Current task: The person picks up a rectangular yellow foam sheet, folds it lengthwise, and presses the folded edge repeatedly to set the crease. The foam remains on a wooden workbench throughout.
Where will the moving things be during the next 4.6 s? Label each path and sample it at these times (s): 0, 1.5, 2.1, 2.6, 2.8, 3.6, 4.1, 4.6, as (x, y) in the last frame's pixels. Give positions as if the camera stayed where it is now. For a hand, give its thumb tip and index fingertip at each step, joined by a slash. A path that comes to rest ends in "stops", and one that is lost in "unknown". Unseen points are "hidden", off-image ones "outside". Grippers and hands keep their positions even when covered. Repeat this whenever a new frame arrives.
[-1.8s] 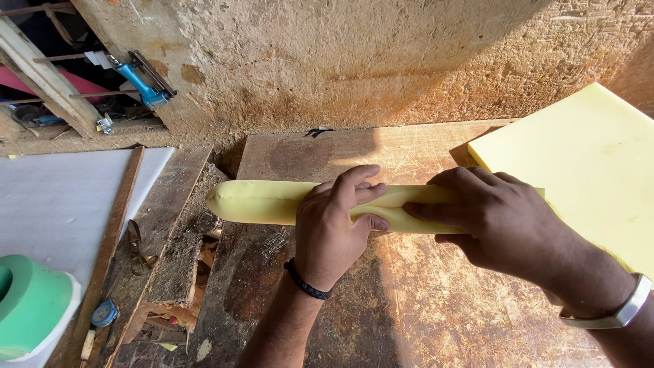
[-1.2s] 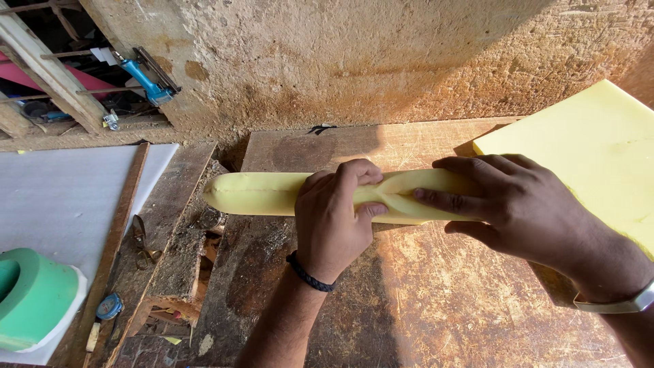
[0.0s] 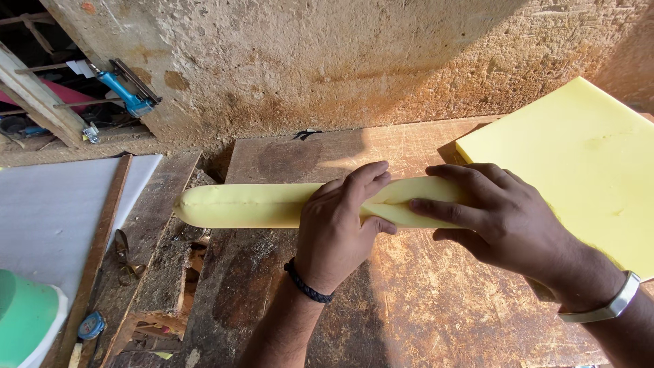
yellow foam pad with rounded edge: (342, 204) (331, 196) (339, 192) (346, 176) (347, 178) (343, 183) stops
left hand: (397, 216)/(383, 165) (377, 182)/(359, 176) (437, 181)/(426, 155) (432, 162)/(417, 139) (453, 175)/(442, 113) (428, 156)/(440, 146) (432, 156)/(439, 150) (432, 157)/(441, 151)
right hand: (435, 238)/(412, 202) (443, 235)/(442, 179) (449, 210)/(460, 186) (462, 191)/(469, 154) (457, 176)/(462, 161) (449, 175)/(446, 151) (464, 172)/(461, 151) (449, 171)/(452, 156)

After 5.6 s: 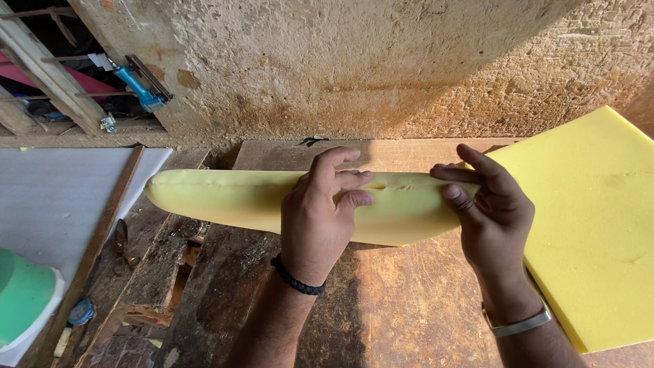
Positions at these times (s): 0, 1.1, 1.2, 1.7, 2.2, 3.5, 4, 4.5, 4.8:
yellow foam pad with rounded edge: (319, 204) (325, 203) (324, 204) (327, 202) (328, 204) (330, 213) (324, 222) (317, 243) (315, 274)
left hand: (368, 186)/(353, 153) (351, 185)/(333, 152) (346, 181)/(332, 158) (346, 176)/(338, 170) (334, 192)/(313, 167) (289, 194)/(275, 207) (305, 214)/(288, 211) (301, 244)/(286, 240) (328, 313)/(287, 256)
right hand: (445, 189)/(465, 151) (375, 196)/(395, 151) (369, 194)/(384, 162) (400, 191)/(422, 149) (414, 182)/(436, 148) (330, 206)/(337, 186) (496, 239)/(555, 189) (483, 240)/(505, 232) (456, 262)/(476, 263)

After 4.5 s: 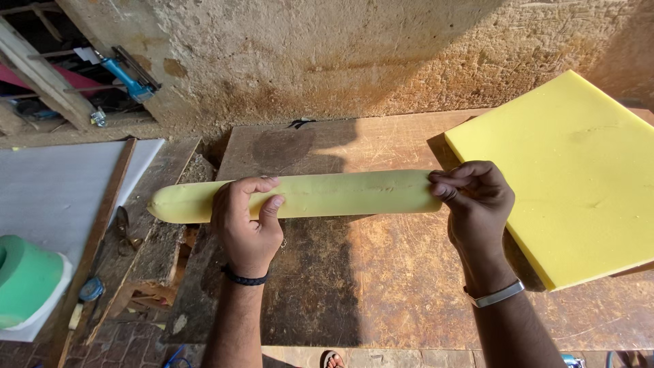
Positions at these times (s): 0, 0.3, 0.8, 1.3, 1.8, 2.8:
yellow foam pad with rounded edge: (298, 196) (299, 224) (299, 268) (311, 299) (316, 297) (289, 265)
left hand: (280, 188)/(267, 185) (308, 248)/(270, 201) (297, 323)/(279, 276) outside/(315, 349) (231, 358)/(216, 324) (252, 330)/(282, 315)
right hand: (440, 181)/(458, 172) (419, 202)/(435, 201) (419, 296)/(420, 284) outside/(329, 360) (356, 357)/(334, 337) (303, 337)/(264, 338)

